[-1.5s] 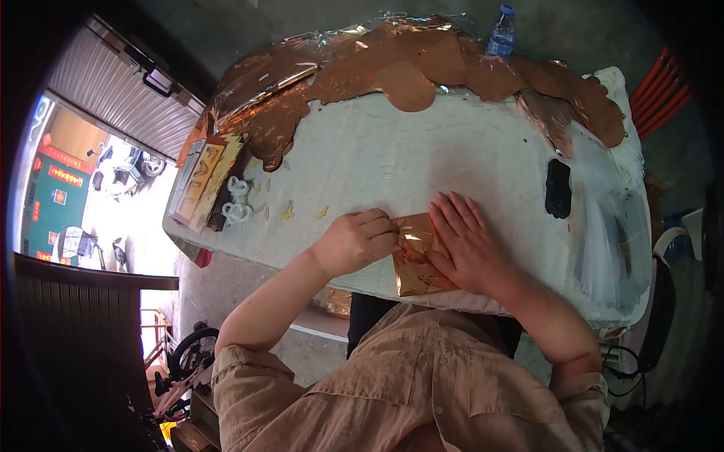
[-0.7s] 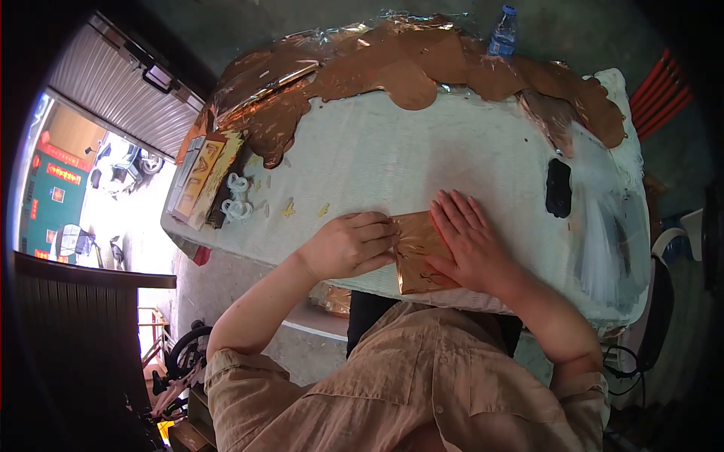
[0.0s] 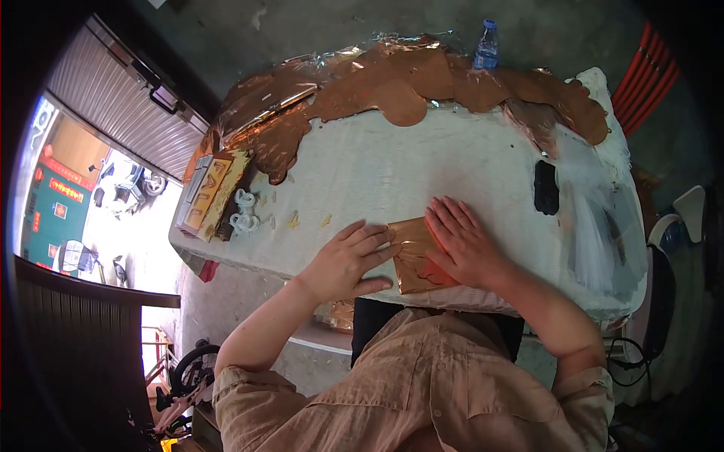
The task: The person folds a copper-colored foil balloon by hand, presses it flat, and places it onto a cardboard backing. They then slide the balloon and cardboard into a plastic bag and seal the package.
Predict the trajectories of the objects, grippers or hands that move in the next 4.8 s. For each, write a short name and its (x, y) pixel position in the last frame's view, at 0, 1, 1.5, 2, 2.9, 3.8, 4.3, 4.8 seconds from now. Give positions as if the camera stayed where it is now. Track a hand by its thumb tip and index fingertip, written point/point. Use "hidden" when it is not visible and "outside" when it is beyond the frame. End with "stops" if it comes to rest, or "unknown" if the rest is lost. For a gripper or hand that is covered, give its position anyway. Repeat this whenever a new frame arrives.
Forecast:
folded copper foil balloon: (419, 255) (416, 276) (435, 278) (433, 184) (456, 179) (493, 153) (477, 162) (472, 166)
cardboard backing card: (206, 193) (206, 193) (206, 193) (206, 193) (202, 190) (303, 157) (427, 236) (427, 236)
left hand: (388, 285)/(399, 247) (396, 303)/(400, 269) (384, 291)/(396, 276) (399, 212)/(405, 223) (229, 197)/(224, 198) (243, 170)/(246, 172) (260, 216)/(254, 217) (247, 209)/(251, 213)
right hand: (429, 256)/(431, 210) (431, 275)/(429, 230) (457, 243)/(439, 219) (479, 185)/(467, 180) (469, 196)/(467, 187) (501, 176)/(496, 168) (492, 185)/(487, 176) (488, 186)/(485, 181)

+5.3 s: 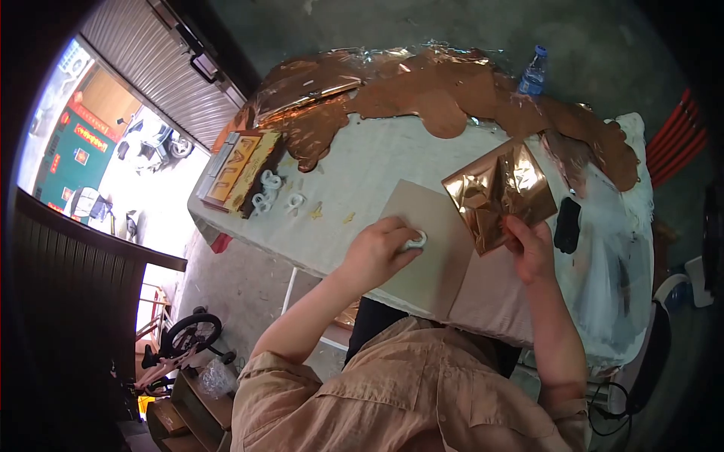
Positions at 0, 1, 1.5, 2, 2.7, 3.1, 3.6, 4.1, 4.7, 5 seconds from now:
folded copper foil balloon: (499, 194) (456, 251) (459, 253) (452, 254) (452, 253) (451, 254) (452, 254) (450, 251) (455, 252) (477, 253)
left hand: (413, 253)/(415, 239) (412, 262)/(418, 243) (439, 270)/(449, 239) (438, 269)/(449, 240) (454, 223)/(462, 212) (448, 208)/(452, 202) (442, 249)/(451, 217) (410, 281)/(450, 211) (424, 294)/(449, 242) (443, 296)/(465, 244)
right hand: (511, 217)/(510, 207) (471, 257)/(470, 251) (469, 259)/(478, 231) (454, 278)/(465, 225) (453, 283)/(476, 225) (452, 285)/(475, 225) (450, 285)/(476, 226) (450, 288)/(476, 224) (452, 281)/(476, 225) (524, 233)/(518, 215)

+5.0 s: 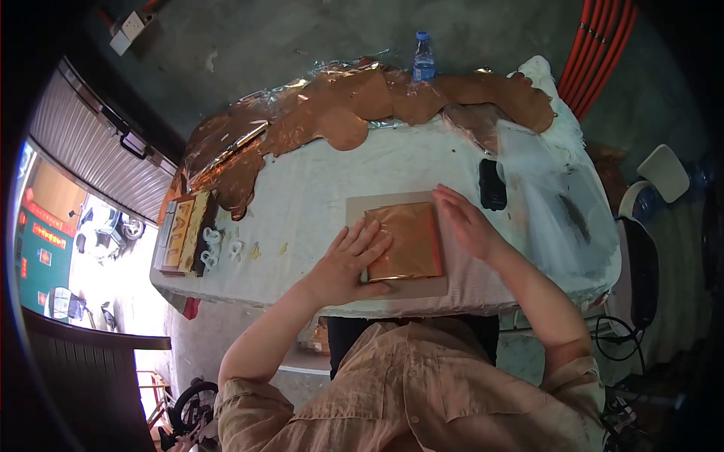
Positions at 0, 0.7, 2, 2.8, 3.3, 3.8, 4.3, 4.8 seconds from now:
folded copper foil balloon: (404, 241) (423, 241) (429, 235) (424, 238) stops
cardboard backing card: (396, 244) (423, 243) stops
clear plastic bag with printed warning: hidden hidden (469, 195) (316, 236) stops
left hand: (386, 291)/(389, 237) (413, 286)/(403, 224) (414, 191)/(421, 179) (348, 273)/(345, 255) (385, 220)/(387, 210) (414, 205)/(412, 202) (419, 206)/(413, 203) (375, 197)/(370, 194)
right hand: (442, 207)/(434, 193) (420, 241)/(424, 202) (415, 239)/(423, 203) unknown

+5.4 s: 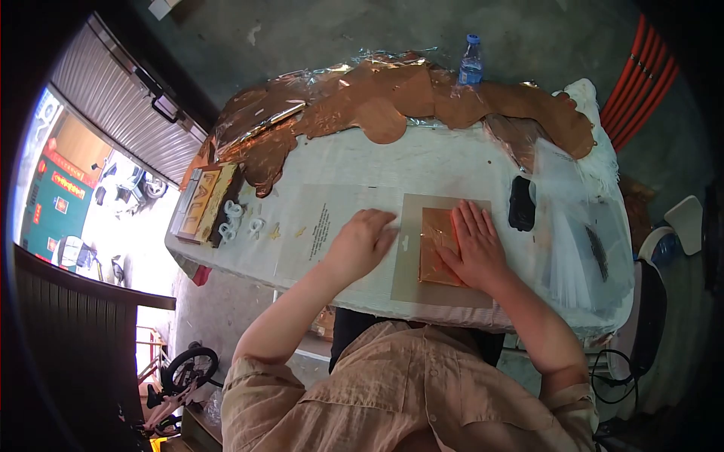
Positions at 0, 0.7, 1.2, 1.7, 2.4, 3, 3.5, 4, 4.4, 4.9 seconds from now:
folded copper foil balloon: (443, 246) (432, 246) (427, 249) stops
cardboard backing card: (441, 250) (429, 249) (421, 250) stops
left hand: (395, 236)/(394, 212) (398, 220)/(386, 228) (379, 239)/(367, 230) (371, 234)/(365, 227) (367, 230)/(373, 223) (374, 230)/(375, 224) (368, 234)/(362, 228) (376, 234)/(372, 226) (369, 228)/(373, 221) (379, 243)/(371, 232)
right hand: (442, 248)/(458, 207) (429, 248)/(446, 207) stops

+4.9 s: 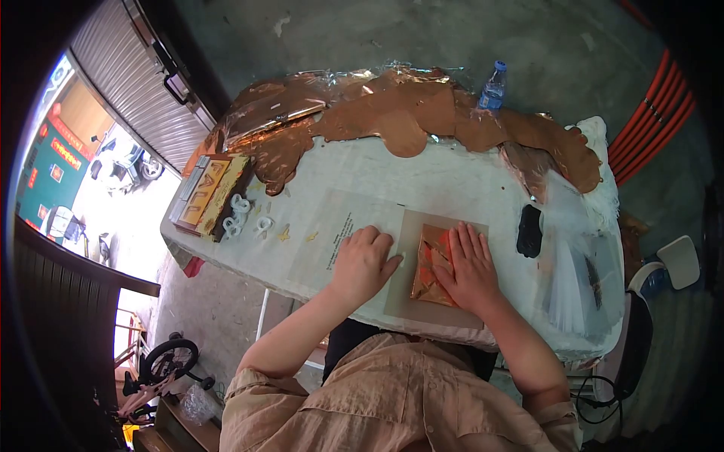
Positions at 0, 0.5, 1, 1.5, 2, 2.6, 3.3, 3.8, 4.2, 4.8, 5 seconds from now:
clear plastic bag with printed warning: (345, 246) (344, 246) (352, 252) (358, 255) (367, 256) stops
left hand: (394, 257)/(388, 246) (388, 249)/(388, 238) (392, 263)/(391, 252) (400, 271)/(387, 271) (413, 270)/(401, 270) (412, 263)/(399, 266) (412, 285)/(404, 281) (406, 297)/(408, 278) (408, 291)/(410, 269) (416, 295)/(419, 250) (424, 295)/(424, 250)

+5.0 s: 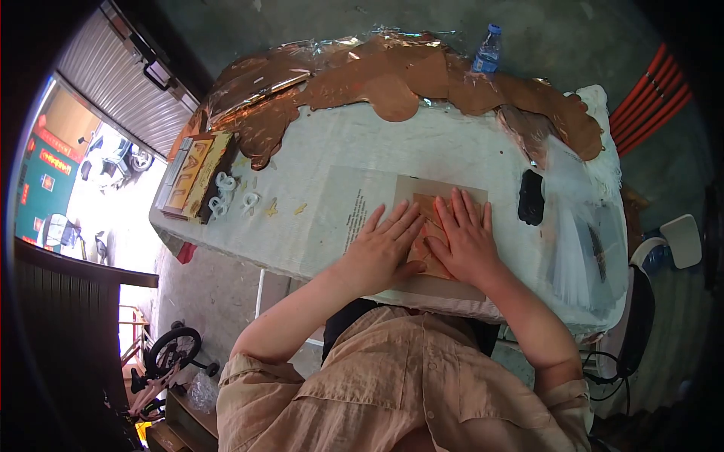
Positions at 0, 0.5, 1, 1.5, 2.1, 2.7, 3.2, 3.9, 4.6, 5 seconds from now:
folded copper foil balloon: (432, 236) (446, 237) (445, 237) (421, 230) (397, 231) (413, 220) (406, 216) (402, 212) (403, 196) (405, 192)
cardboard backing card: (431, 237) (440, 238) (439, 238) (412, 235) (389, 232) (406, 215) (402, 213) (398, 208) (399, 191) (404, 188)
clear plastic bag with printed warning: (361, 226) (365, 225) (365, 226) (381, 228) (384, 229) (406, 215) (402, 213) (398, 207) (400, 191) (406, 188)
left hand: (421, 266)/(420, 218) (420, 267)/(420, 217) (420, 267)/(414, 207) (433, 269)/(426, 212) (412, 271)/(408, 220) (390, 279)/(406, 242) (419, 305)/(432, 273) (422, 307)/(432, 276) (399, 240)/(402, 216) (404, 230)/(404, 219)
right hand: (431, 239)/(442, 196) (456, 276)/(467, 200) (473, 286)/(478, 205) (442, 280)/(451, 204) (432, 265)/(443, 200) (462, 244)/(471, 218) (439, 255)/(446, 251) (442, 255)/(447, 251) (452, 251)/(454, 230) (527, 224)/(532, 222)

